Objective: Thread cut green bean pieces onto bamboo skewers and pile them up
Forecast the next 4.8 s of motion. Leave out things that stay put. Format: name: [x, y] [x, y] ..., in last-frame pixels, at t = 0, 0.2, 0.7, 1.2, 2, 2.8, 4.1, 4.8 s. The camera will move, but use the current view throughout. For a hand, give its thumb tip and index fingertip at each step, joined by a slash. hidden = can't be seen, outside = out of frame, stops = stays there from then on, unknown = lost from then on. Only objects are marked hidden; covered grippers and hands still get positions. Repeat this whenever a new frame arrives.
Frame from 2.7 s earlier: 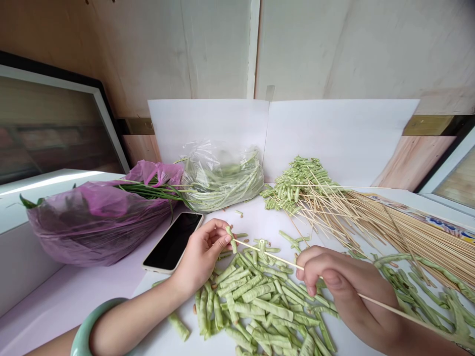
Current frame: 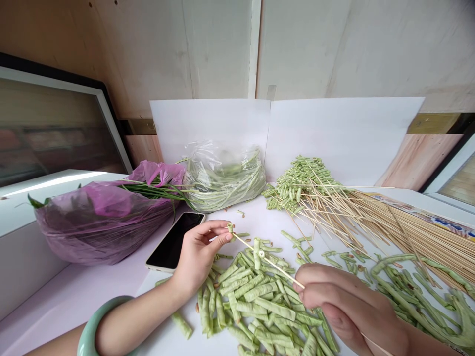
bamboo skewer: [308, 291] [308, 291] [317, 296] [320, 285] [319, 288] [310, 291] [315, 286] [324, 280]
cut green bean piece: [257, 253] [257, 254] [255, 251] [261, 241] [260, 243] [254, 252] [255, 250] [260, 249]
cut green bean piece: [262, 254] [262, 254] [259, 252] [265, 244] [263, 247] [258, 257] [259, 251] [265, 246]
cut green bean piece: [231, 228] [233, 232] hidden hidden hidden [233, 235] [242, 239] [254, 246]
left hand: [235, 235]/[231, 226] [237, 239]/[233, 227] [252, 255]/[252, 238] [218, 235]/[218, 233] [232, 235]/[232, 231] [240, 234]/[237, 230] [244, 244]/[240, 233] [239, 240]/[236, 231]
right hand: [331, 311]/[312, 314] [333, 309]/[313, 314] [315, 292]/[300, 300] [330, 291]/[311, 298] [325, 291]/[306, 298] [326, 303]/[307, 308] [326, 290]/[308, 303] [336, 274]/[314, 294]

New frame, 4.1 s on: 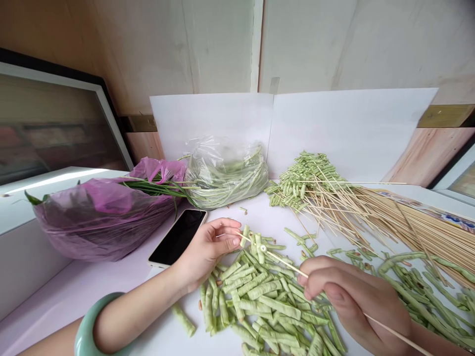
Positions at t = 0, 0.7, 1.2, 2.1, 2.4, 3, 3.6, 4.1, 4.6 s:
bamboo skewer: [323, 286] [333, 280] [334, 283] [332, 291] [329, 293] [327, 295] [331, 295] [333, 298] [333, 299]
cut green bean piece: [259, 248] [264, 247] [264, 249] [263, 254] [263, 255] [263, 256] [261, 257] [256, 260] [262, 262]
cut green bean piece: [263, 249] [269, 244] [268, 246] [268, 251] [269, 253] [268, 255] [267, 256] [262, 259] [267, 261]
cut green bean piece: [245, 236] [258, 244] [257, 246] [256, 249] [257, 250] [256, 252] [254, 252] [251, 256] [255, 258]
cut green bean piece: hidden [237, 232] [236, 230] [236, 234] [236, 235] [239, 237] [239, 239] [244, 249] [250, 251]
left hand: [247, 242]/[243, 230] [242, 238]/[239, 228] [242, 237]/[236, 228] [245, 239]/[237, 229] [245, 241]/[238, 231] [247, 245]/[241, 232] [245, 248]/[241, 236] [250, 258]/[247, 247] [255, 261]/[253, 243]
right hand: [335, 291]/[316, 303] [347, 275]/[322, 294] [346, 278]/[321, 295] [335, 285]/[323, 307] [333, 287]/[321, 304] [339, 297]/[321, 312] [329, 289]/[317, 310] [322, 283]/[311, 306] [340, 294]/[322, 312]

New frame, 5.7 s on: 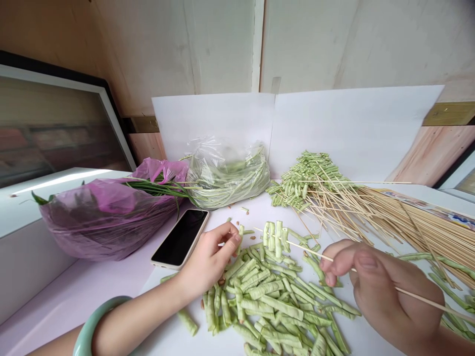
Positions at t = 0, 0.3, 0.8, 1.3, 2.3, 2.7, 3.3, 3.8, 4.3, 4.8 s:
bamboo skewer: [353, 270] [348, 283] [347, 283] [346, 261] [343, 251] [344, 247] [343, 275] [347, 256] [340, 249] [342, 257]
cut green bean piece: [278, 239] [271, 248] [270, 249] [273, 245] [273, 245] [272, 244] [266, 251] [269, 246] [268, 245] [263, 249]
cut green bean piece: [286, 239] [278, 248] [277, 249] [280, 245] [280, 243] [279, 241] [272, 251] [276, 244] [275, 242] [269, 248]
cut green bean piece: [272, 236] [265, 245] [264, 246] [265, 244] [265, 245] [264, 244] [259, 250] [261, 246] [260, 245] [256, 249]
cut green bean piece: [266, 234] [258, 243] [257, 243] [258, 242] [258, 243] [257, 242] [253, 247] [254, 243] [254, 243] [250, 248]
cut green bean piece: [240, 233] [240, 238] [239, 237] [241, 238] [240, 237] [238, 236] [241, 246] [241, 242] [240, 241] [244, 248]
left hand: [242, 234]/[237, 250] [241, 232]/[238, 249] [240, 231]/[236, 248] [244, 234]/[239, 251] [248, 240]/[238, 253] [246, 239]/[238, 254] [249, 238]/[240, 253] [248, 239]/[241, 252] [249, 241]/[237, 255] [252, 245]/[242, 260]
right hand: [363, 257]/[339, 282] [362, 275]/[337, 296] [361, 272]/[336, 297] [354, 241]/[335, 273] [343, 229]/[339, 267] [337, 225]/[334, 260] [334, 263]/[327, 292] [337, 235]/[336, 272] [329, 229]/[329, 262] [326, 240]/[325, 274]

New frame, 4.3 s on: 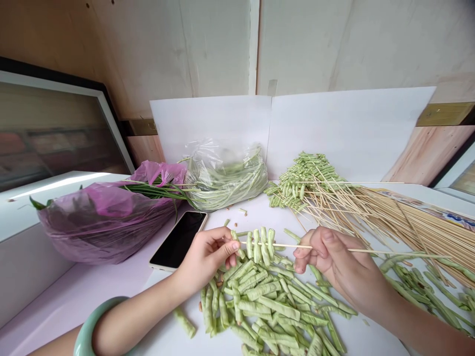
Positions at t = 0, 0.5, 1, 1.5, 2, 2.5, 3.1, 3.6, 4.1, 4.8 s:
bamboo skewer: [334, 249] [336, 257] [330, 250] [322, 248] [344, 230] [331, 237] [334, 247] [333, 248] [334, 252] [331, 255]
cut green bean piece: [264, 246] [259, 251] [259, 248] [258, 249] [277, 222] [273, 233] [269, 241] [268, 241] [268, 245] [264, 247]
cut green bean piece: [271, 243] [266, 249] [265, 245] [264, 247] [283, 221] [280, 232] [275, 239] [275, 239] [273, 243] [271, 245]
cut green bean piece: [257, 246] [252, 251] [252, 248] [250, 249] [270, 222] [265, 233] [262, 240] [261, 242] [260, 245] [258, 246]
cut green bean piece: [250, 244] [247, 250] [246, 248] [244, 246] [264, 222] [260, 233] [257, 239] [256, 241] [255, 245] [253, 245]
cut green bean piece: [237, 243] [241, 250] [241, 249] [238, 244] [259, 222] [255, 233] [251, 238] [250, 240] [249, 243] [247, 246]
cut green bean piece: hidden hidden hidden hidden [241, 267] [234, 237] [236, 238] [237, 238] [238, 241] [238, 242]
left hand: [246, 243]/[234, 257] [249, 247]/[240, 262] [244, 239]/[244, 263] [256, 256]/[246, 262] [249, 271]/[247, 266] [239, 230]/[231, 232] [241, 233]/[236, 229] [242, 235]/[236, 230] [243, 239]/[238, 237] [244, 240]/[240, 239]
right hand: [323, 230]/[323, 262] [320, 241]/[320, 275] [319, 231]/[316, 260] [314, 230]/[316, 261] [339, 207]/[341, 240] [339, 216]/[338, 251] [333, 226]/[330, 261] [334, 228]/[332, 263] [331, 232]/[329, 268] [327, 236]/[328, 273]

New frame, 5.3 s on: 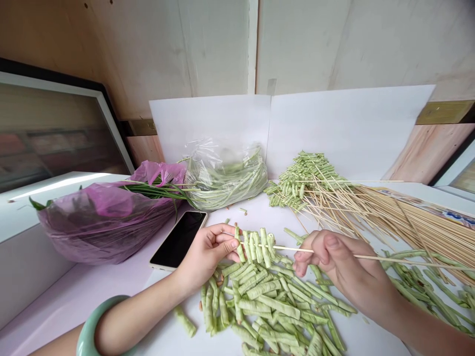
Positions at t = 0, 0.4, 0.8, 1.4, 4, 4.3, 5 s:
bamboo skewer: [334, 253] [333, 252] [333, 253] [320, 248] hidden hidden hidden
left hand: [246, 240]/[241, 239] [245, 242]/[241, 241] [248, 248]/[243, 245] [252, 255]/[249, 253] [237, 235]/[235, 220] [240, 235]/[236, 220] [240, 240]/[238, 223]
right hand: [327, 236]/[327, 272] [326, 233]/[325, 267] [326, 235]/[323, 270] [315, 229]/[313, 258] unknown

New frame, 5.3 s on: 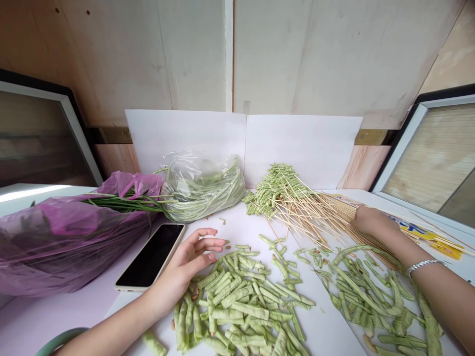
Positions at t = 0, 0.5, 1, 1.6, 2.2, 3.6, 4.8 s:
bamboo skewer: hidden hidden [385, 184] [336, 261] [300, 298] [297, 314] [320, 290]
cut green bean piece: hidden hidden hidden [228, 261] [223, 265] [225, 280] [227, 288]
left hand: [216, 250]/[215, 234] [219, 256]/[220, 241] [232, 302]/[228, 292] [230, 267]/[228, 272] [230, 265]/[223, 276] [236, 290]/[230, 301] [240, 298]/[236, 300]
right hand: [350, 218]/[354, 216] [358, 176]/[357, 177] [363, 162]/[347, 189] [288, 246]/[271, 261] [266, 278]/[249, 290] [261, 292]/[247, 318] [255, 294]/[271, 299]

